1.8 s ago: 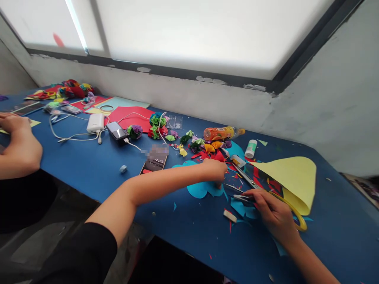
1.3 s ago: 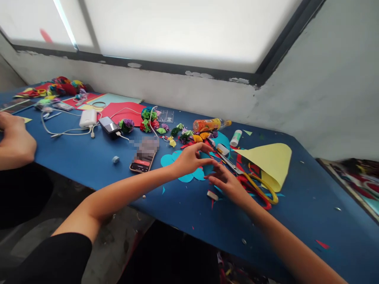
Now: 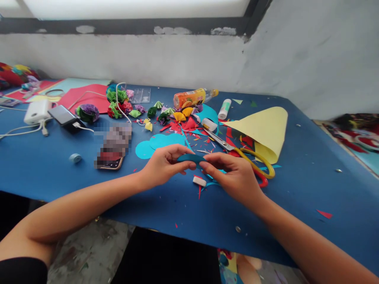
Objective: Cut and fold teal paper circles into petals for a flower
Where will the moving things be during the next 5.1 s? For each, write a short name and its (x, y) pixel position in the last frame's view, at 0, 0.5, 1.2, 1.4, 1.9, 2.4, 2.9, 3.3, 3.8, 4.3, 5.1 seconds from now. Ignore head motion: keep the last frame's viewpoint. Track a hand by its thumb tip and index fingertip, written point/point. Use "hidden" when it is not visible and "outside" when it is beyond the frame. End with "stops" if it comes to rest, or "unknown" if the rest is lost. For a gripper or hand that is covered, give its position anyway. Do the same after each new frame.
teal paper circle: (191, 159) (193, 163) (196, 161) (201, 159) (197, 163) (193, 165) (196, 164) (196, 165) (191, 167) stops
left hand: (196, 164)/(192, 155) (194, 168)/(196, 163) (189, 168)/(193, 145) (195, 162)/(197, 147) (197, 174)/(198, 155) (194, 168)/(194, 167) (195, 161)/(196, 168) (193, 155)/(192, 162) (196, 165)/(195, 157) (194, 166)/(193, 155) (193, 163)/(193, 159)
right hand: (200, 163)/(199, 163) (201, 164)/(200, 165) (207, 160)/(201, 154) (211, 157)/(204, 152) (199, 166)/(196, 156) (198, 166)/(196, 154) (202, 159)/(202, 150) (206, 159)/(203, 156) (198, 173)/(195, 171) (197, 165)/(199, 156) (198, 165)/(197, 156)

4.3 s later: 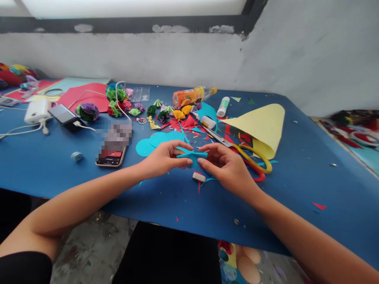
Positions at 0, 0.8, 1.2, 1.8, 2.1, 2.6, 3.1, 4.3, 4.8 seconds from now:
teal paper circle: (192, 158) (193, 160) (193, 160) (197, 158) (197, 157) (197, 157) (201, 159) (197, 160) (197, 161)
left hand: (193, 162)/(193, 151) (193, 158)/(192, 155) (195, 172)/(195, 160) (197, 163)/(192, 157) (196, 163)/(192, 157) (196, 163)/(192, 155) (196, 158)/(194, 154) (195, 161)/(194, 157) (196, 170)/(194, 165)
right hand: (197, 160)/(198, 152) (197, 160)/(197, 152) (199, 156)/(199, 151) (198, 159)/(200, 158) (197, 160)/(201, 158) (197, 160)/(201, 156) (196, 164)/(201, 157) (195, 163)/(200, 158) (195, 164)/(200, 161)

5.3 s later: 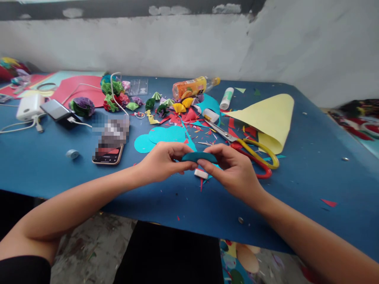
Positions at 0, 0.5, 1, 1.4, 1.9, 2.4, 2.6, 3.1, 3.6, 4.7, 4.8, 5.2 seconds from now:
teal paper circle: (199, 158) (198, 158) (198, 158) (198, 147) (200, 159) (199, 154) (200, 152) (196, 155) (196, 160) stops
left hand: (197, 166)/(196, 162) (196, 166)/(196, 162) (191, 164)/(198, 153) (192, 150)/(200, 142) (194, 157)/(196, 151) (188, 154)/(198, 150) (189, 155)/(199, 146) (190, 157)/(198, 148) (188, 156)/(199, 153) (193, 159)/(198, 155) (194, 153)/(196, 152) (196, 155)/(199, 155)
right hand: (199, 161)/(203, 156) (198, 163)/(202, 157) (197, 164)/(198, 156) (208, 147)/(200, 141) (207, 160)/(194, 147) (203, 155)/(201, 154) (201, 158)/(200, 157) (202, 160)/(197, 158) (202, 162)/(197, 162) (202, 158)/(200, 155) (200, 155)/(200, 152) (195, 162)/(190, 161)

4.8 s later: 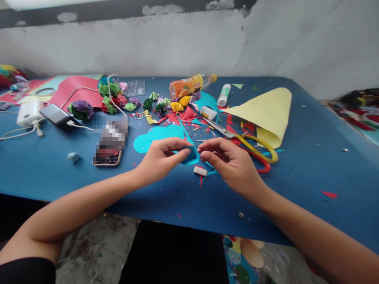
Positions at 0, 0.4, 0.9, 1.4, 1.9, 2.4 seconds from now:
teal paper circle: (191, 155) (191, 156) (193, 155) (196, 159) (204, 158) (201, 153)
left hand: (191, 151)/(194, 149) (194, 152)/(197, 152) (196, 154)/(196, 154) (195, 158)/(195, 157) (195, 155)/(195, 157) (189, 148)/(191, 142)
right hand: (198, 152)/(197, 150) (192, 159)/(188, 159) (194, 158)/(191, 160) (196, 159)/(192, 161) (200, 155)/(195, 156) (198, 151)/(197, 149)

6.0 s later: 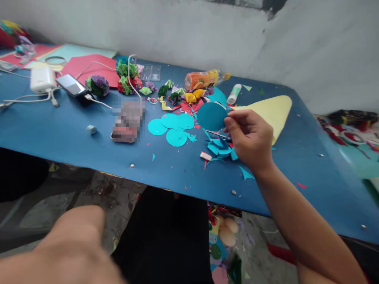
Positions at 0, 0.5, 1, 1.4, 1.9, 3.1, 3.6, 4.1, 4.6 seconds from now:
teal paper circle: (212, 117) (199, 124) (201, 132) (201, 133) (202, 133) (206, 131) (190, 153) (188, 135) (197, 142)
right hand: (223, 119)/(219, 119) (214, 127)/(218, 120) (204, 137)/(207, 135) (206, 133)/(210, 132) (206, 132)/(211, 134) (214, 130)/(205, 122) (202, 140)/(198, 130) (207, 143)/(196, 131) (208, 145)/(198, 144)

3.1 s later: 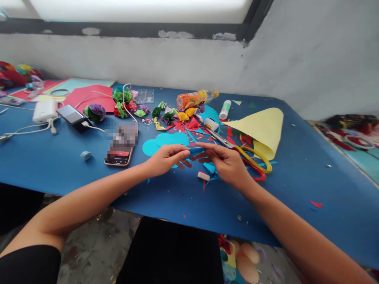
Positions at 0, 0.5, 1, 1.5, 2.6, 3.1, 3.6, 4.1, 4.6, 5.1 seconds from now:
teal paper circle: (196, 151) (183, 174) (179, 156) (188, 163) (196, 166) (197, 167) (196, 168) (193, 167) (191, 163) (191, 170)
left hand: (192, 152)/(194, 156) (194, 171)/(190, 164) (180, 156)/(181, 154) (192, 157)/(191, 157) (196, 175)/(199, 169) (194, 176)/(200, 170) (192, 174)/(197, 171) (191, 172)/(195, 160) (193, 169)/(193, 170) (187, 173)/(189, 179)
right hand: (204, 150)/(194, 143) (194, 161)/(189, 151) (198, 164)/(185, 153) (200, 166)/(189, 165) (190, 166)/(200, 161) (190, 167)/(197, 164) (191, 168)/(198, 165) (191, 166)/(199, 167) (193, 162)/(204, 165) (186, 173)/(194, 169)

